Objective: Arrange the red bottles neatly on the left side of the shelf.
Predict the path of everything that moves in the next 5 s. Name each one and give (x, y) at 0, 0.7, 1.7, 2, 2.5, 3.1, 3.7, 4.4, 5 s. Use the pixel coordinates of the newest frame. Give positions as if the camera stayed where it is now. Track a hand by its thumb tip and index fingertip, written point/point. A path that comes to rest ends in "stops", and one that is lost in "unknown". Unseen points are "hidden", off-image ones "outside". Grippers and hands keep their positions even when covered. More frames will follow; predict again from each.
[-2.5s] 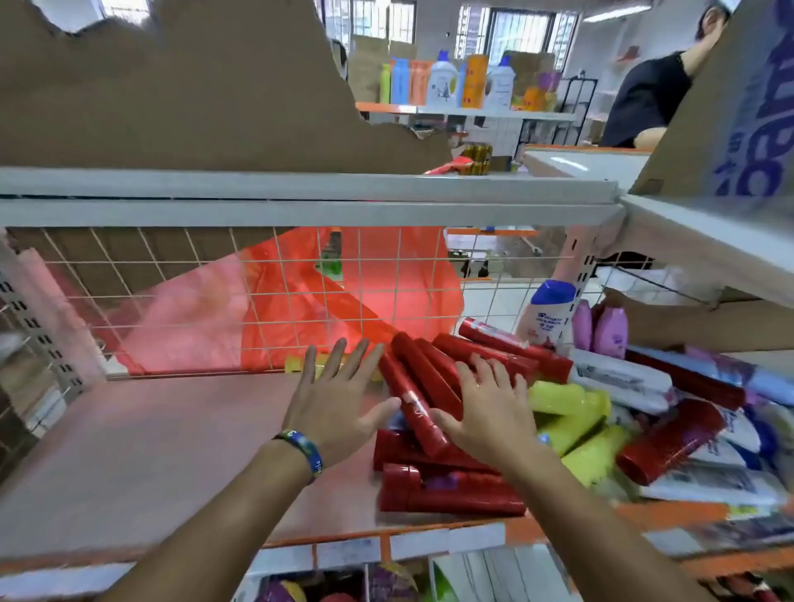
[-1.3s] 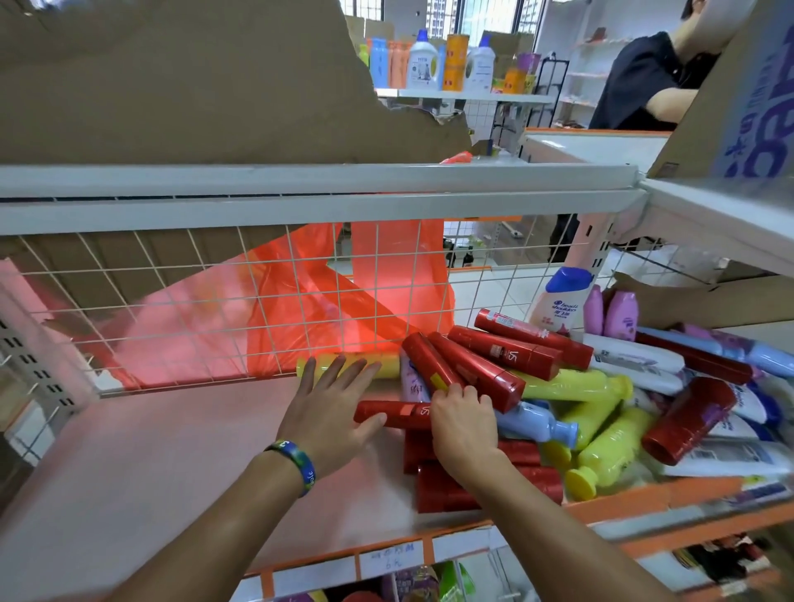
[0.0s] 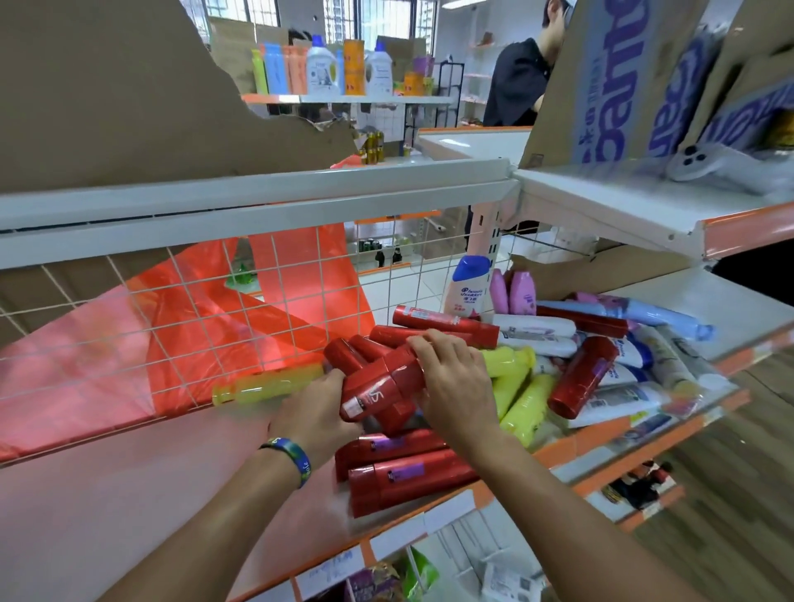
red VS bottle: (376, 390) (330, 359) outside outside outside outside outside outside outside
red VS bottle: (372, 351) (400, 364) (175, 440) (22, 516) outside outside outside outside outside
left hand: (362, 414)/(352, 390) (337, 382)/(309, 370) (45, 519)/outside outside outside outside outside outside outside
right hand: (417, 382)/(415, 341) (405, 386)/(425, 361) (134, 415)/(136, 408) outside outside (5, 516)/(12, 470) outside outside outside

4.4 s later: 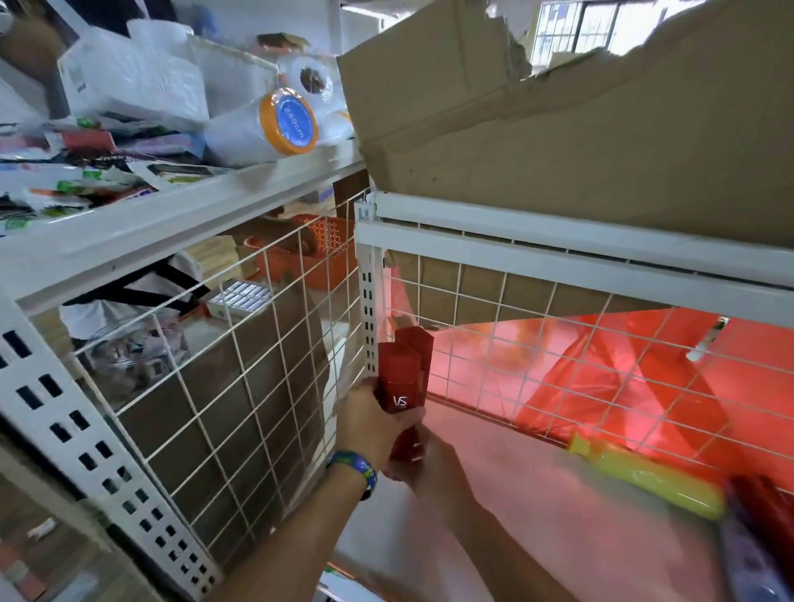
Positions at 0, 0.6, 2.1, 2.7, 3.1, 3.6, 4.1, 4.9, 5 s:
red VS bottle: (401, 402) (404, 402) (404, 384) stops
red bottle with yellow sticker: (769, 519) (769, 519) (769, 519) (787, 556) (772, 547) (735, 551) (725, 534) (703, 525) (686, 518)
left hand: (426, 406)/(402, 387) (376, 430)/(350, 408) (632, 569)/(598, 476) outside outside/(780, 541) outside (760, 578)/(740, 532) (715, 566)/(690, 531) (697, 561)/(675, 525)
right hand: (387, 466)/(390, 450) (394, 442)/(398, 427) (649, 552)/(688, 509) outside outside outside outside outside outside

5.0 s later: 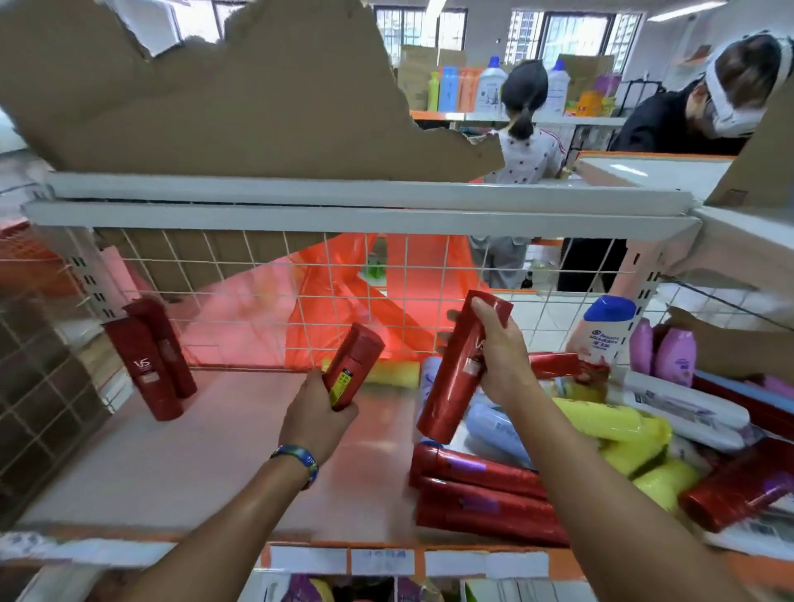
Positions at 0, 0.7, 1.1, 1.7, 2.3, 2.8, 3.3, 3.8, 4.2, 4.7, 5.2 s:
red bottle with yellow sticker: (342, 379) (154, 406) (81, 433) (98, 410) (127, 392) (133, 392) (128, 377) stops
red VS bottle: (463, 367) (280, 414) (215, 422) (207, 408) (216, 411) (204, 418) (153, 422) (146, 414) (134, 414) (120, 420) (109, 430)
left hand: (352, 404)/(337, 386) (187, 412)/(157, 400) (121, 428)/(92, 427) (131, 412)/(108, 411) (155, 391)/(124, 395) (154, 399)/(110, 389) (141, 466)/(113, 443) (138, 436)/(119, 434) (128, 431)/(105, 427) (108, 451)/(88, 452) (159, 421)/(185, 403)
right hand: (465, 304)/(461, 310) (230, 369)/(240, 375) (157, 381)/(181, 364) (145, 396)/(164, 370) (163, 402)/(172, 369) (158, 414)/(163, 377) (83, 427)/(99, 382) (96, 397)/(114, 367) (138, 379)/(151, 363) (157, 376)/(168, 363) (216, 375)/(251, 352)

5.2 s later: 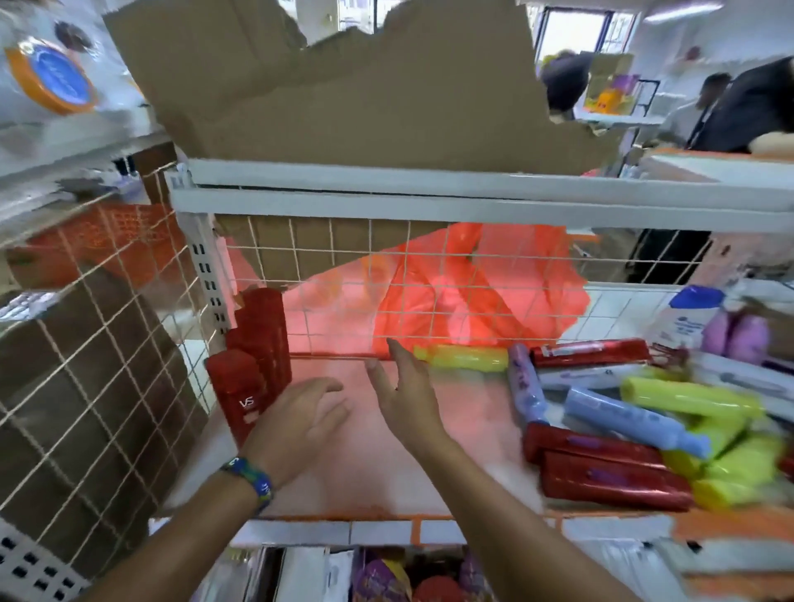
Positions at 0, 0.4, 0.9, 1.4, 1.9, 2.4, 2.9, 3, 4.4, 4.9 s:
red bottle with purple sticker: (593, 448) (593, 448) (593, 448) (593, 448) (575, 448) (574, 448) (571, 416) (569, 393) (474, 388) (361, 420)
red bottle with purple sticker: (615, 482) (615, 482) (615, 482) (615, 482) (615, 482) (615, 482) (615, 482) (615, 482) (599, 426) (479, 407)
left hand: (348, 401)/(344, 386) (493, 369)/(463, 331) (616, 359)/(571, 324) (640, 374)/(599, 326) (639, 383)/(579, 336) (647, 375)/(586, 330) (574, 385)/(546, 376) (559, 380)/(534, 354) (506, 338)/(488, 348) (384, 356)/(363, 372)
right hand: (371, 359)/(389, 338) (487, 340)/(503, 317) (621, 342)/(622, 317) (615, 394)/(617, 346) (605, 459)/(588, 429) (604, 446)/(592, 438) (587, 424)/(579, 411) (590, 399)/(580, 383) (581, 449)/(569, 426) (456, 425)/(452, 402)

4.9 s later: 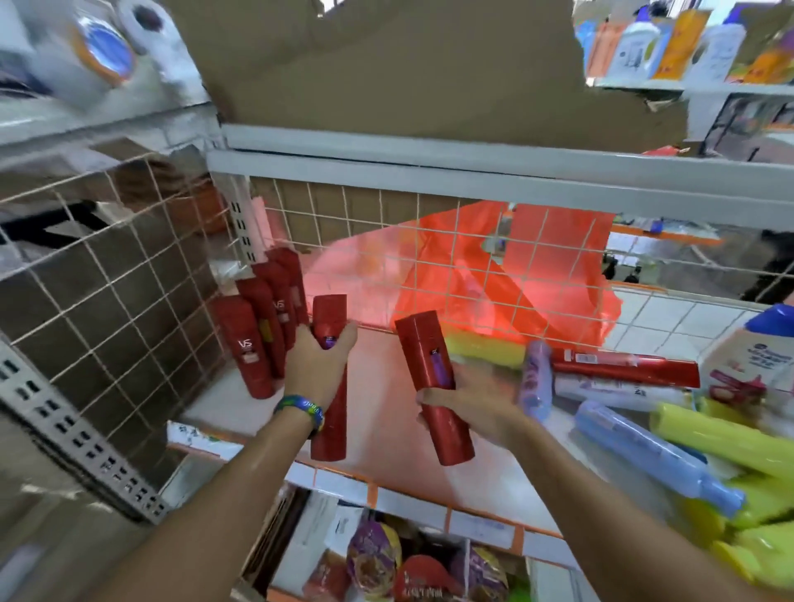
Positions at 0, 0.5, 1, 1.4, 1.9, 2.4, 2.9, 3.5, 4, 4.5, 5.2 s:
red bottle with purple sticker: (329, 377) (294, 370) (302, 345) (298, 338) (299, 339) (305, 329) (332, 324) (319, 314) (308, 306) (307, 306) hidden
red bottle with purple sticker: (434, 387) (348, 337) (332, 298) (317, 284) (311, 282) (305, 262) (305, 262) (305, 262) (305, 262) (305, 262) hidden
left hand: (352, 321)/(334, 333) (328, 349)/(306, 339) (330, 337)/(303, 319) (325, 331)/(298, 311) (325, 333)/(299, 318) (331, 325)/(308, 313) (347, 308)/(324, 301) (312, 329)/(308, 320) (305, 331)/(304, 324) (347, 360)/(349, 343) (515, 411)/(523, 386)
right hand: (420, 402)/(426, 380) (352, 357)/(362, 343) (339, 338)/(344, 316) (335, 323)/(331, 308) (316, 313)/(323, 302) (353, 349)/(352, 333) (340, 371)/(340, 349) (322, 358)/(330, 337) (319, 354)/(326, 333) (363, 351)/(383, 335) (551, 443)/(584, 420)

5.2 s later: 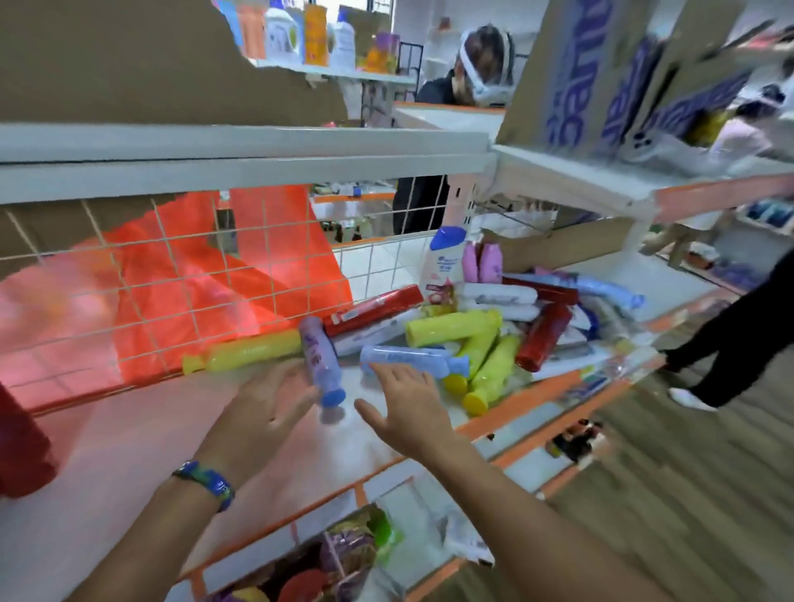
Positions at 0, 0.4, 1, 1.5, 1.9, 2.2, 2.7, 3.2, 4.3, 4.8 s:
red bottle with purple sticker: (543, 336) (543, 336) (543, 340) (537, 332) (507, 324) (509, 329) (513, 332) (455, 316) (205, 432) (101, 439)
red VS bottle: (372, 310) (372, 310) (372, 310) (379, 309) (367, 313) (369, 310) (370, 307) (347, 290) (41, 501) outside
left hand: (318, 391)/(316, 364) (462, 337)/(436, 319) (522, 331)/(497, 316) (404, 323)/(401, 298) (380, 323)/(375, 301) (379, 323)/(375, 302) (383, 319)/(384, 298) (379, 276)/(375, 280) (78, 510)/(3, 492) outside
right hand: (359, 398)/(373, 365) (469, 342)/(477, 325) (536, 320)/(569, 313) (518, 323)/(548, 298) (498, 317)/(513, 269) (498, 321)/(513, 277) (498, 323)/(512, 307) (445, 314)/(454, 300) (157, 455)/(183, 426) (69, 473)/(78, 433)

